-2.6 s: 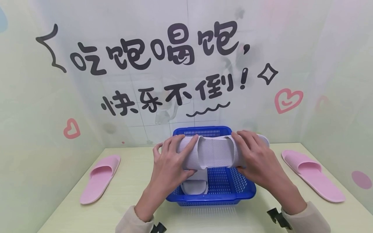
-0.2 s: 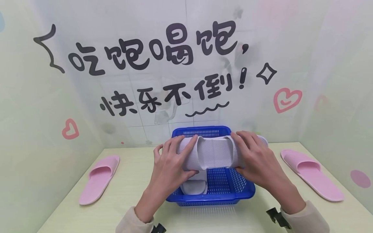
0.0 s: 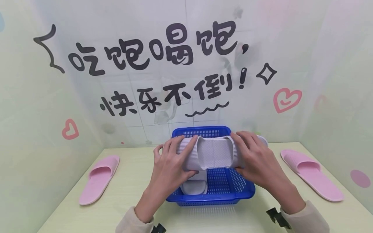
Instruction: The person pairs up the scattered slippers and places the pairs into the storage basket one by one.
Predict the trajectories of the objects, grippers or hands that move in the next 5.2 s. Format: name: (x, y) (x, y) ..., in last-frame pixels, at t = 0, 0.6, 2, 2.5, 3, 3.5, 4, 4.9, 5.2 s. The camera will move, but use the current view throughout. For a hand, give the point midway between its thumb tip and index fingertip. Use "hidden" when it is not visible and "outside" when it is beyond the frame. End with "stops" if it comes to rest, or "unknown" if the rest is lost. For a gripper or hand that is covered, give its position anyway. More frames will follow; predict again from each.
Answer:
right hand: (227, 152) (227, 151) (225, 153) (227, 151) (225, 153) (224, 154) (223, 154) (221, 156) (221, 157)

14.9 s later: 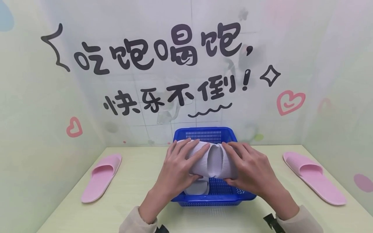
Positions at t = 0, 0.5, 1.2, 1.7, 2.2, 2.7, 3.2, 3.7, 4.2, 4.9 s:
pale lavender slipper: (206, 159) (205, 159) (206, 160) (206, 160) (206, 159) (209, 148) (219, 133) (221, 130) (224, 146) (221, 156)
pale lavender slipper: (223, 162) (222, 162) (221, 162) (222, 162) (222, 162) (229, 157) (231, 154) (226, 152) (228, 162) (223, 171)
left hand: (200, 162) (200, 162) (201, 162) (202, 162) (200, 161) (193, 152) (175, 147) (172, 153) stops
right hand: (218, 163) (217, 163) (217, 162) (215, 163) (216, 168) (222, 162) (228, 154) (222, 151) (214, 150) (210, 159)

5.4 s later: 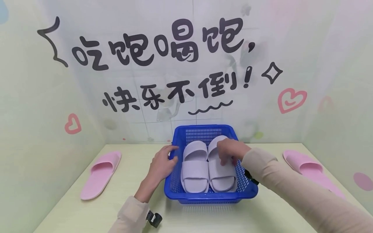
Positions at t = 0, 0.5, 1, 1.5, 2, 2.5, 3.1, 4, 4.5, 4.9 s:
pink slipper: (101, 175) (101, 175) (101, 175) (101, 175) (101, 175) (107, 176) (110, 175) (117, 158) (130, 142) (155, 140)
pink slipper: (314, 173) (314, 173) (314, 173) (314, 173) (314, 173) (305, 179) (300, 181) (290, 160) (276, 135) (251, 134)
left hand: (172, 151) (172, 152) (173, 151) (161, 147) (111, 154) (102, 164) (108, 164) (108, 159) (122, 145) (144, 140)
right hand: (218, 160) (220, 160) (219, 158) (247, 136) (287, 154) (287, 160) (295, 167) (291, 159) (278, 137) (256, 136)

